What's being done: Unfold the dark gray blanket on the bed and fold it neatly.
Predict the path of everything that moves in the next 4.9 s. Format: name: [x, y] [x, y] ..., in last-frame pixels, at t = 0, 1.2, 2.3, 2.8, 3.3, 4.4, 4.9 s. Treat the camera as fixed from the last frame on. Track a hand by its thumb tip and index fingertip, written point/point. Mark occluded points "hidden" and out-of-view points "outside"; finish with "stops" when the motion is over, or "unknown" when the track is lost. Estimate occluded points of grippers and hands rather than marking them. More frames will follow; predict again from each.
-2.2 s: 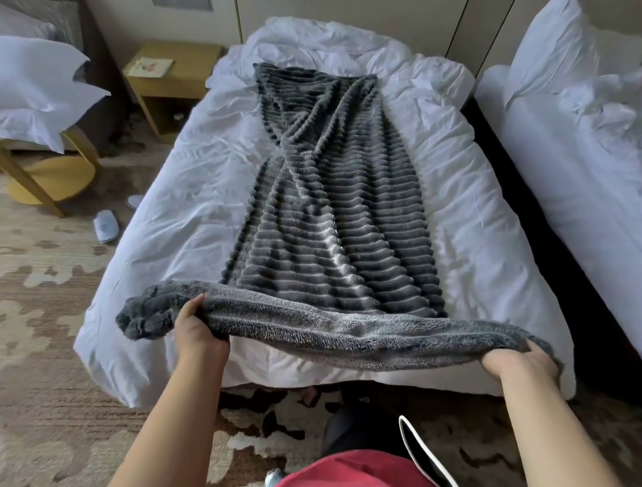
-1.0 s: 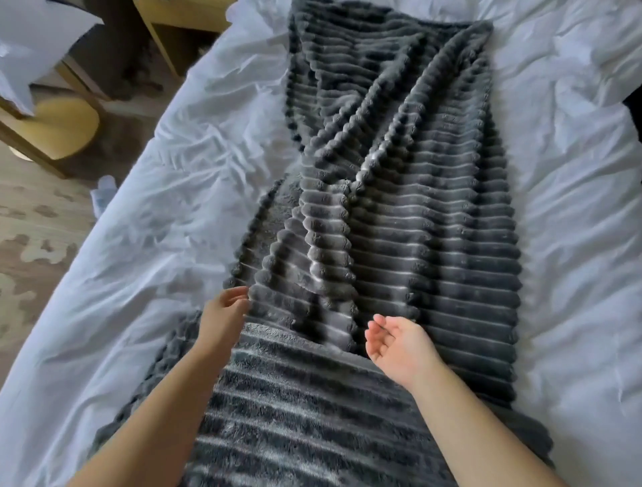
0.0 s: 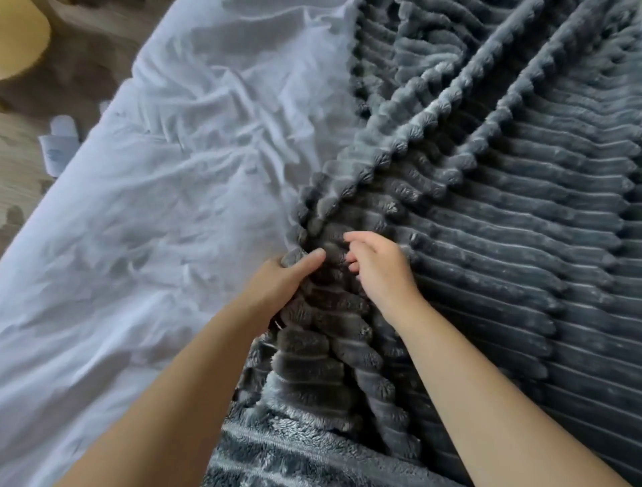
dark gray ribbed blanket: [451, 251] [465, 399] outside outside outside hidden outside
left hand: [327, 255]/[320, 275] [221, 444]/[217, 438] unknown
right hand: [355, 243]/[340, 233] outside unknown

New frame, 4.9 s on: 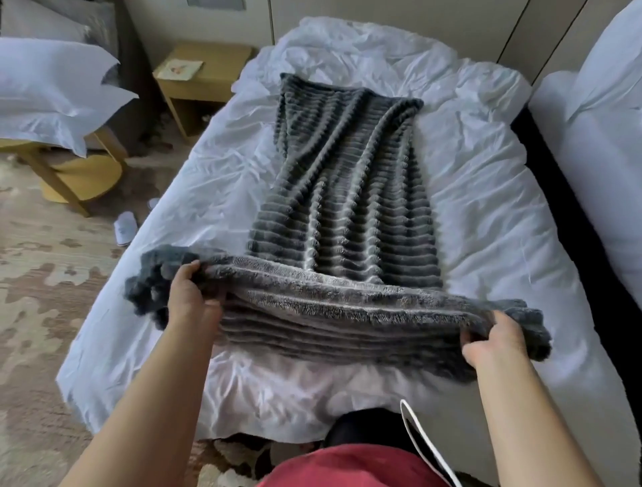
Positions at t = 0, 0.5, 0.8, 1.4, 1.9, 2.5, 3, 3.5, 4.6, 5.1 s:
dark gray ribbed blanket: [346, 251] [342, 225] [338, 243] [362, 114] outside [339, 273] [345, 274] [324, 334] [343, 258] [346, 238]
left hand: [208, 261]/[210, 258] [281, 282]/[286, 295] [252, 276]/[264, 279] [255, 41]/[265, 38] outside [221, 320]/[227, 314] [218, 338]/[230, 325] [159, 431]/[178, 405] [215, 267]/[211, 251] [268, 301]/[267, 314]
right hand: [484, 304]/[482, 307] [414, 303]/[415, 312] [414, 314]/[403, 331] [494, 58]/[485, 63] outside [453, 359]/[446, 358] [467, 348]/[458, 342] [481, 480]/[471, 468] [465, 276]/[449, 281] [415, 332]/[398, 355]

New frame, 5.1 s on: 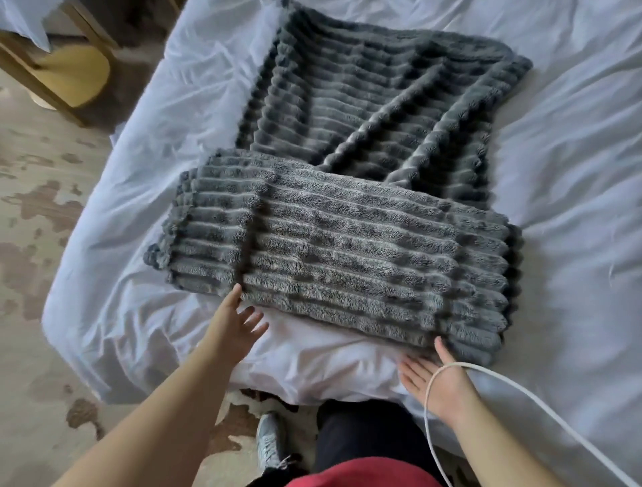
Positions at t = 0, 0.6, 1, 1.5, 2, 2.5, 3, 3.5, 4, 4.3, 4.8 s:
dark gray ribbed blanket: [356, 201] [356, 169] outside [386, 71] [355, 253] [334, 349] [270, 483] [314, 375] [352, 268] [349, 255] [334, 230]
left hand: [244, 285]/[248, 293] [226, 197]/[242, 189] outside [167, 33]/[180, 48] [205, 288]/[209, 271] [129, 373]/[135, 353] [103, 479]/[114, 460] [122, 341]/[131, 311] [285, 303]/[289, 284] [322, 252]/[321, 224] [316, 223]/[314, 209]
right hand: [429, 337]/[402, 355] [466, 244]/[451, 233] unknown

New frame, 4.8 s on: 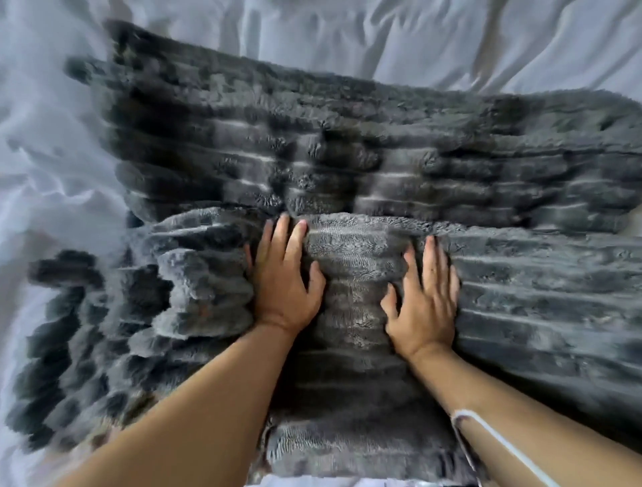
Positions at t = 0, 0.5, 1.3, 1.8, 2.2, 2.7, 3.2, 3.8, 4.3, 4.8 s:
dark gray ribbed blanket: [346, 261] [333, 236] [304, 309] [329, 405] [331, 403] [308, 411] [359, 407] [376, 359] [366, 367] [453, 438]
left hand: [316, 262]/[299, 222] [316, 243]/[301, 220] [135, 213]/[187, 216] [135, 216]/[77, 211] [220, 309]/[90, 227] [88, 359]/[106, 338] [104, 366]/[119, 275] [358, 343]/[328, 298] [353, 351]/[325, 284] [587, 357]/[604, 302]
right hand: [388, 285]/[410, 250] [372, 271]/[400, 240] [233, 166]/[238, 145] [249, 343]/[214, 331] [254, 402]/[227, 384] [353, 311]/[332, 262] [387, 402]/[403, 307] [449, 223]/[493, 172] [635, 379]/outside outside

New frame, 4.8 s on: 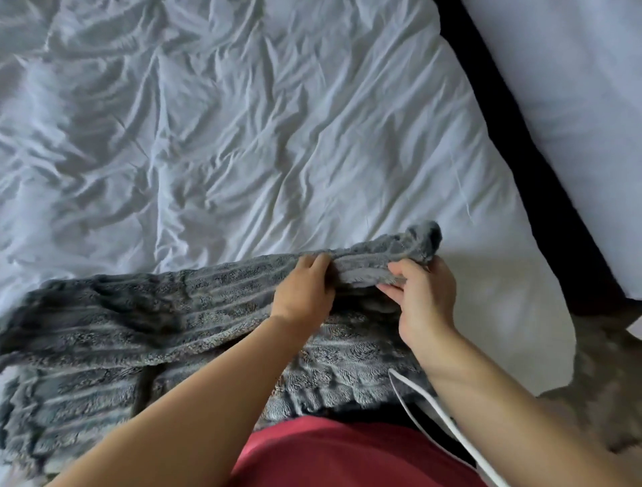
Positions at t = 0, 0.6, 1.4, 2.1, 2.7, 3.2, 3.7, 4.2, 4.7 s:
dark gray ribbed blanket: [236, 331] [227, 330] [248, 345] [246, 350] [199, 356] [139, 371] [212, 347] [173, 354] [161, 359]
left hand: [325, 288]/[328, 259] [336, 348]/[344, 327] [277, 336]/[279, 305] [306, 363]/[287, 331] [271, 374]/[278, 355] [207, 319]/[205, 296] [323, 318]/[291, 292] [227, 349]/[222, 351] [216, 385]/[179, 330]
right hand: [393, 266]/[398, 255] [352, 245]/[365, 210] [399, 309]/[400, 309] [398, 317]/[399, 322] [298, 320]/[320, 316] [192, 358]/[196, 354] [347, 317]/[323, 305] [236, 342]/[230, 335] [207, 326]/[185, 337]

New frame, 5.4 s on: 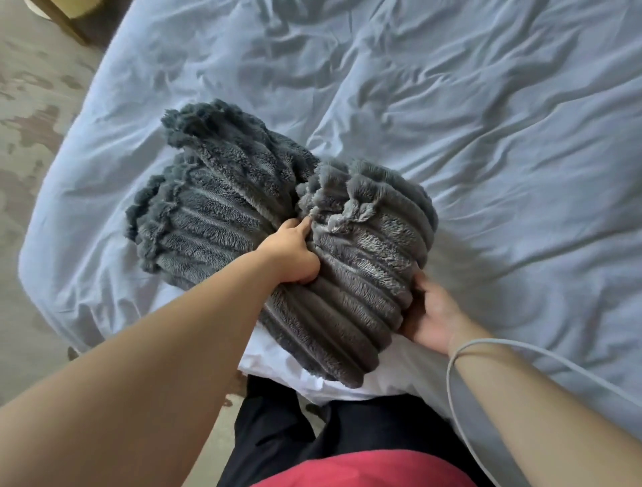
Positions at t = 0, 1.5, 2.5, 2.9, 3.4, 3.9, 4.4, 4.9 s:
dark gray ribbed blanket: [291, 236] [148, 193] [180, 185] [184, 186] [181, 186] [168, 182] [120, 183] [164, 182]
left hand: [303, 268]/[307, 214] [24, 164]/[58, 153] [143, 193]/[135, 190] [137, 188]/[136, 193] [138, 188]/[140, 191] [114, 186]/[120, 184] [53, 144]/[40, 110] [164, 140]/[168, 105]
right hand: [406, 260]/[382, 268] [107, 171]/[139, 164] [169, 146]/[162, 131] [166, 144]/[162, 131] [165, 142]/[159, 126] [135, 132]/[142, 118] [146, 158]/[182, 127] [186, 167]/[223, 147]

